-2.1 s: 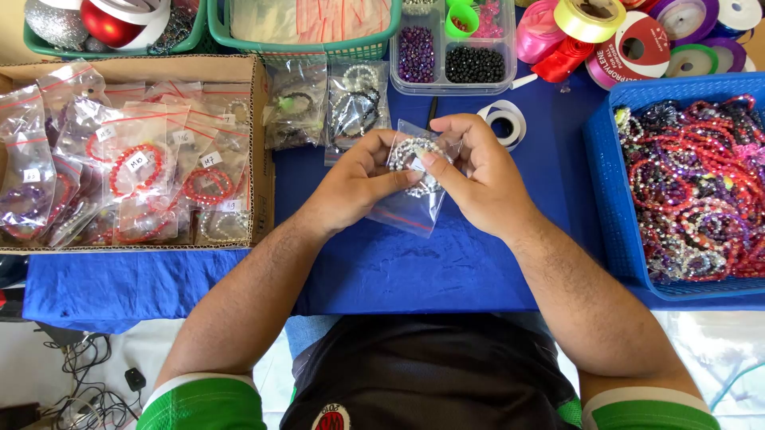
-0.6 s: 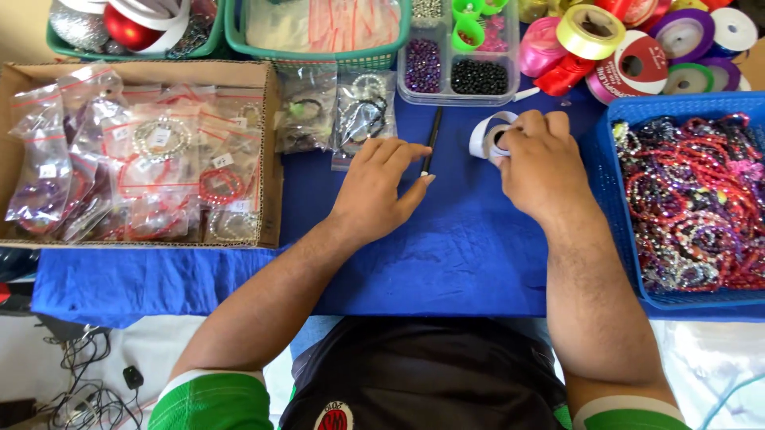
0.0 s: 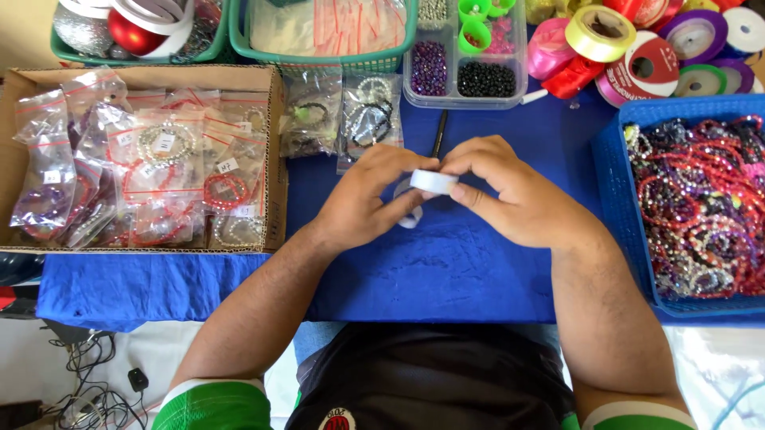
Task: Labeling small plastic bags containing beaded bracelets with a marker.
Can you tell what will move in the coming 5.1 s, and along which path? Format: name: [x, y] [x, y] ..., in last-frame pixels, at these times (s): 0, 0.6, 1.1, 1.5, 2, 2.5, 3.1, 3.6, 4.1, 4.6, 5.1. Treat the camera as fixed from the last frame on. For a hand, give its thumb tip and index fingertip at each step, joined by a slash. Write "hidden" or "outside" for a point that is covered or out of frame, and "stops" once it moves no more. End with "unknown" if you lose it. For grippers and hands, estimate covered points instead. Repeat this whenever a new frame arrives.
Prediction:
white label tape roll: [430, 185] [433, 182] [425, 162] [408, 150] [421, 159] [431, 171] [428, 180] stops
black marker with white end: [439, 136] [443, 160] [436, 165] [429, 170] [507, 91] [522, 173] [509, 211] [506, 212] [507, 212] stops
left hand: [421, 196]/[432, 162] [424, 202]/[433, 165] [417, 176]/[418, 144] [407, 165]/[401, 131] [417, 179]/[422, 145] [422, 192]/[433, 158] [424, 201]/[437, 166] stops
right hand: [449, 193]/[442, 179] [457, 168]/[443, 153] [442, 171]/[423, 138] [436, 169]/[434, 147] [499, 120]/[509, 85] [499, 154]/[486, 129] [449, 192]/[460, 186] [448, 196]/[457, 191] [451, 196]/[459, 191] [459, 188]/[466, 182] [454, 190]/[462, 187]

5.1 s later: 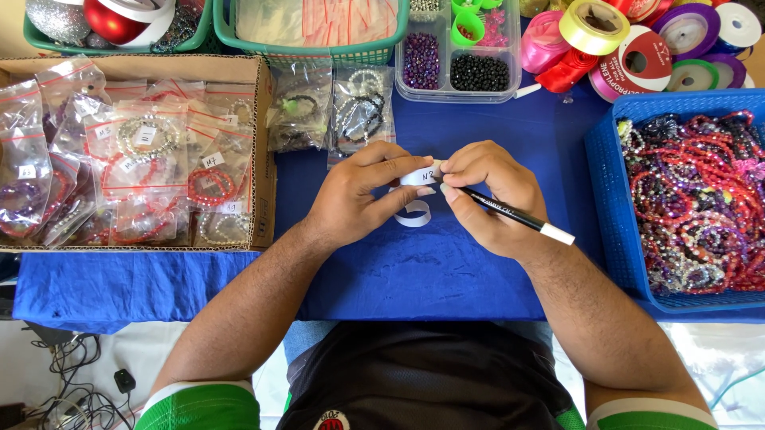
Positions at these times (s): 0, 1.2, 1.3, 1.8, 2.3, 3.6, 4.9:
bag with black and white bracelets: [360, 117] [360, 117] [360, 117] [360, 117] [360, 117] [364, 117] [407, 188]
white label tape roll: [421, 176] [410, 151] [410, 150] [426, 153] [421, 150] [429, 126] [429, 126]
black marker with white end: [506, 210] [474, 141] [483, 139] stops
left hand: [415, 196]/[428, 161] [407, 168]/[409, 137] [409, 169]/[411, 138] [410, 184]/[422, 145] [416, 177]/[420, 142] [379, 155]/[359, 130] [399, 183]/[394, 144]
right hand: [447, 188]/[455, 185] [499, 143]/[500, 113] [476, 138]/[477, 120] [428, 166]/[440, 141] [433, 161]/[442, 152] [458, 146]/[480, 115] [427, 184]/[433, 177]

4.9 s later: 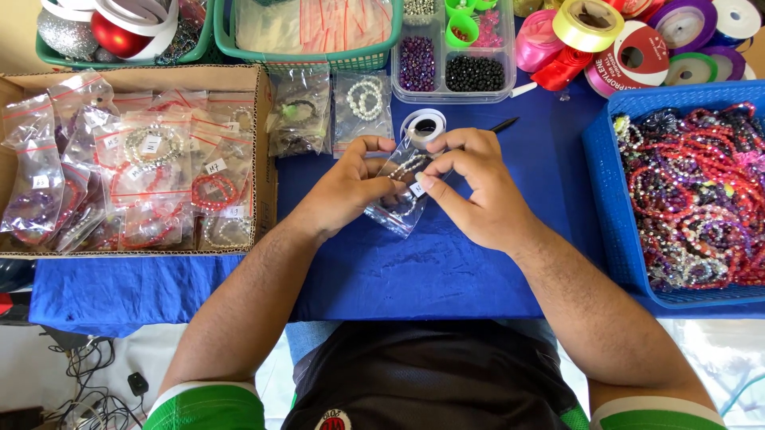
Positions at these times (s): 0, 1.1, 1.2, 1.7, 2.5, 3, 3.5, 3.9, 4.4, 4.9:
bag with black and white bracelets: [403, 189] [410, 188] [410, 188] [221, 126] stops
white label tape roll: [424, 127] [424, 127] [424, 127] [424, 127] [426, 134] [438, 151] [423, 190] [426, 182] [419, 176] [416, 175]
black marker with white end: [493, 130] [493, 130] [493, 130] [493, 130] [469, 153] [562, 146] [464, 172] [470, 167] [491, 208] [493, 213]
left hand: [397, 184]/[392, 146] [401, 189]/[402, 144] [401, 190]/[402, 145] [209, 109]/[182, 78] [410, 154]/[417, 129] [428, 172]/[428, 157] [413, 193]/[419, 191] [410, 197]/[419, 163] stops
right hand: [424, 185]/[430, 178] [424, 175]/[438, 138] [430, 169]/[439, 138] [445, 159]/[455, 132] [484, 160]/[469, 142] [537, 123]/[527, 109] [430, 203]/[433, 169] [434, 196]/[442, 164] [452, 197]/[454, 178] [449, 193]/[458, 187]

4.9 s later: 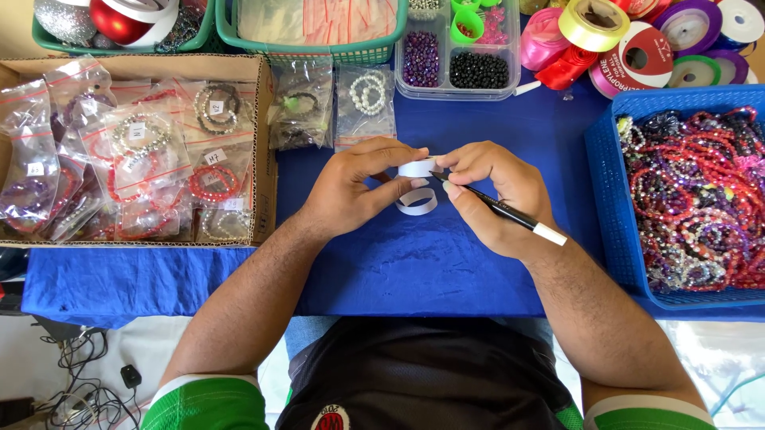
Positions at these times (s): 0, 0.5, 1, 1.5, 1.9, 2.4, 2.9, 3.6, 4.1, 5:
white label tape roll: [418, 168] [420, 172] [420, 172] [420, 168] [421, 164] [420, 164] [422, 162] [412, 150] [423, 156] [424, 152]
black marker with white end: [497, 208] [494, 207] [496, 208] [502, 203] [502, 200] [500, 200] [518, 199] [496, 107] stops
left hand: [412, 187]/[426, 152] [413, 191]/[428, 155] [413, 191]/[428, 156] [413, 188]/[427, 152] [410, 185]/[422, 152] [412, 186]/[423, 152] [410, 186]/[422, 149] [408, 165]/[408, 136] [413, 184]/[419, 148] [417, 175]/[419, 148]
right hand: [451, 187]/[460, 181] [449, 186]/[458, 179] [450, 187]/[459, 184] [456, 181]/[466, 179] [458, 184]/[464, 177] [456, 182]/[466, 178] [464, 178]/[473, 173] [510, 144]/[535, 94] [425, 169]/[442, 140] [433, 164]/[443, 154]

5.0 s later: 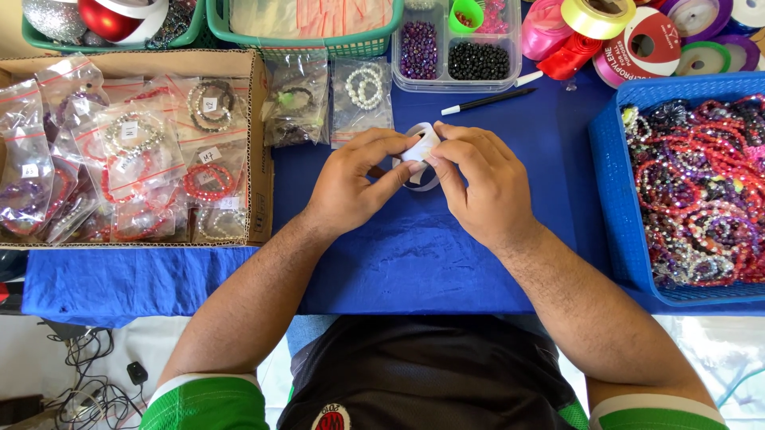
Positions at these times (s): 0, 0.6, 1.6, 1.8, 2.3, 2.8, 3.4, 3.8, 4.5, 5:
bag with white pearl bracelets: [362, 99] [362, 99] [370, 116] [371, 115] [391, 115] [421, 158] [411, 155] [417, 155] [429, 156] [431, 157]
white label tape roll: [420, 148] [433, 135] [422, 135] stops
left hand: [414, 170]/[416, 142] [422, 159]/[432, 133] [367, 134]/[354, 124] [367, 124]/[363, 117] [373, 137]/[369, 127] [405, 171]/[401, 153] [397, 156]/[388, 107] [397, 149]/[404, 117] [402, 175]/[410, 112] [404, 178]/[409, 110]
right hand: [431, 158]/[441, 148] [464, 133]/[475, 115] [459, 141]/[470, 116] [457, 141]/[472, 121] [458, 142]/[475, 121] [468, 161]/[465, 132] [444, 178]/[444, 164] [422, 175]/[431, 168] [427, 167]/[452, 130] [437, 161]/[461, 121]

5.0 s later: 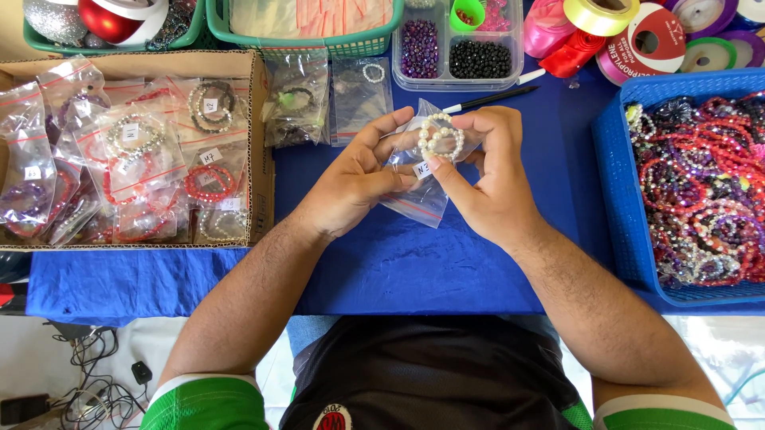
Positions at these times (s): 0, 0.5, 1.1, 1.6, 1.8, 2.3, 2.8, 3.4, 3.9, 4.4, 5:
bag with white pearl bracelets: [429, 159] [357, 120] [166, 111] [185, 108] stops
white label tape roll: [419, 137] [419, 137] [419, 137] [419, 137] [421, 140] [423, 147] [430, 166] [422, 179] [427, 164] [416, 169] [417, 169]
black marker with white end: [490, 99] [490, 99] [490, 99] [490, 99] [490, 99] [490, 99] [490, 99] [490, 99] [490, 99] [483, 100] [484, 118]
left hand: [403, 180]/[408, 111] [333, 150]/[310, 56] [172, 119]/[160, 89] [370, 169]/[350, 161] [410, 188]/[413, 157] [412, 169]/[413, 152] [414, 191]/[417, 173] [411, 179]/[420, 172] [411, 183]/[414, 151] [407, 185]/[420, 153] [413, 186]/[414, 149]
right hand: [435, 163]/[459, 122] [455, 155]/[486, 119] [451, 149]/[474, 121] [439, 160]/[446, 136] [444, 158]/[446, 140] [453, 136]/[461, 134] [460, 129]/[462, 94] [428, 174]/[427, 150] [434, 165]/[439, 147] [497, 110]/[494, 94] [493, 130]/[490, 111]

